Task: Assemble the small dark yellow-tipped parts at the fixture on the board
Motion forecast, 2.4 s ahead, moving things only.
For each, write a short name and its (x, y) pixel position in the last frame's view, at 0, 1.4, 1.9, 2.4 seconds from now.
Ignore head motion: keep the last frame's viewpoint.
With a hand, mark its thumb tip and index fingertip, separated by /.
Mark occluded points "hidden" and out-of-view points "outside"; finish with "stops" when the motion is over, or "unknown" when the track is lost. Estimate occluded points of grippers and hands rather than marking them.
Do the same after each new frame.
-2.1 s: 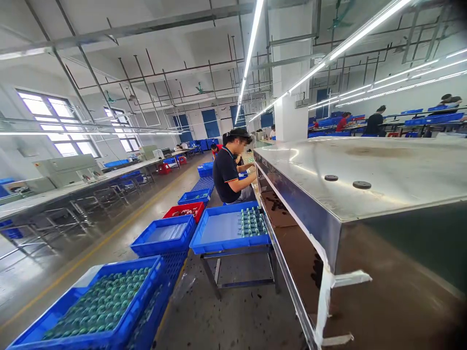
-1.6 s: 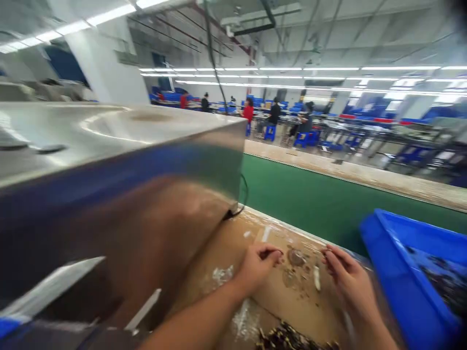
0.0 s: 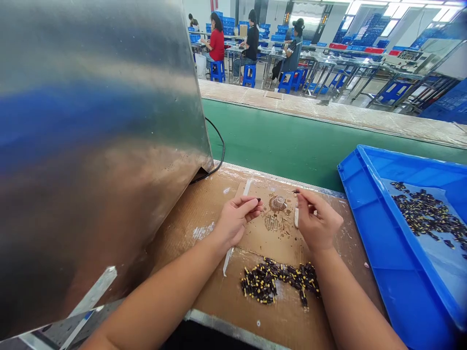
small dark oval piece: (258, 200) (272, 215) (274, 218) (277, 222)
small dark yellow-tipped part: (296, 192) (285, 225) (278, 224) (280, 225)
left hand: (260, 201)/(257, 201) (272, 218)/(270, 214) (276, 220)/(272, 218) (279, 224)/(275, 220)
right hand: (296, 197)/(294, 191) (286, 234)/(288, 224) (281, 234)/(282, 225) (285, 234)/(282, 225)

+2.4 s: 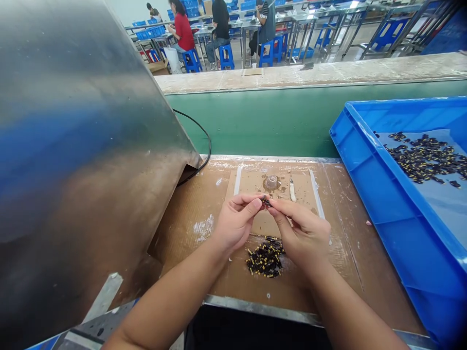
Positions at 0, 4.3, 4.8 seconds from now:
left hand: (264, 202)/(262, 199) (51, 240)/(71, 232) unknown

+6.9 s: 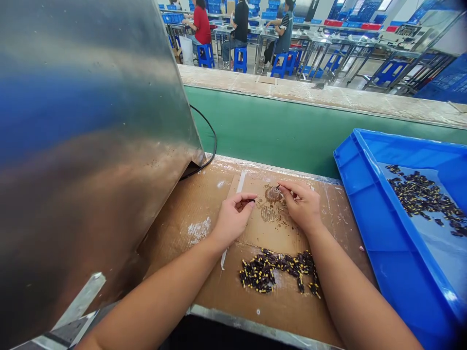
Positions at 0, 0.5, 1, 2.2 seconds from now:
small dark oval piece: (252, 201) (252, 199) (253, 198) (265, 211)
small dark yellow-tipped part: (278, 188) (293, 181) (294, 184) (273, 221)
left hand: (255, 203)/(257, 197) (254, 202)/(255, 192) (254, 201)/(254, 193) (266, 214)/(264, 212)
right hand: (282, 188)/(277, 183) (291, 187)/(287, 181) (301, 187)/(297, 184) (276, 230)/(273, 222)

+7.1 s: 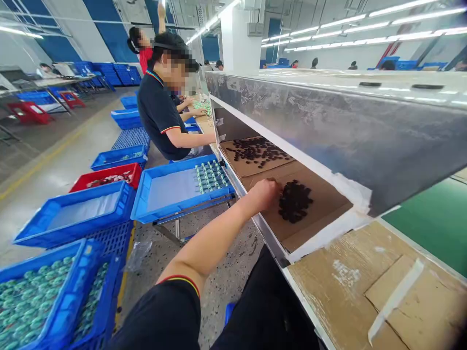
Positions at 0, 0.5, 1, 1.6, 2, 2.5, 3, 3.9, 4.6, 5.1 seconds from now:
small dark oval piece: hidden hidden hidden (460, 326) outside outside outside outside outside outside

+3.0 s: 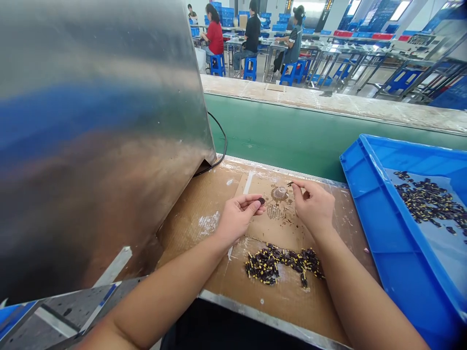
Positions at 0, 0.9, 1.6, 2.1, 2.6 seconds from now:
small dark oval piece: (261, 201) (273, 211) (268, 210) (272, 213) (274, 217)
small dark yellow-tipped part: (290, 184) (294, 223) (286, 224) (280, 221) (278, 221)
left hand: (261, 202)/(262, 198) (269, 220)/(278, 218) (269, 212)/(266, 211) (273, 217)/(269, 215) (276, 220)/(271, 216)
right hand: (296, 186)/(293, 183) (296, 218)/(295, 221) (290, 221)/(284, 218) (283, 229)/(282, 222) (281, 228)/(280, 221)

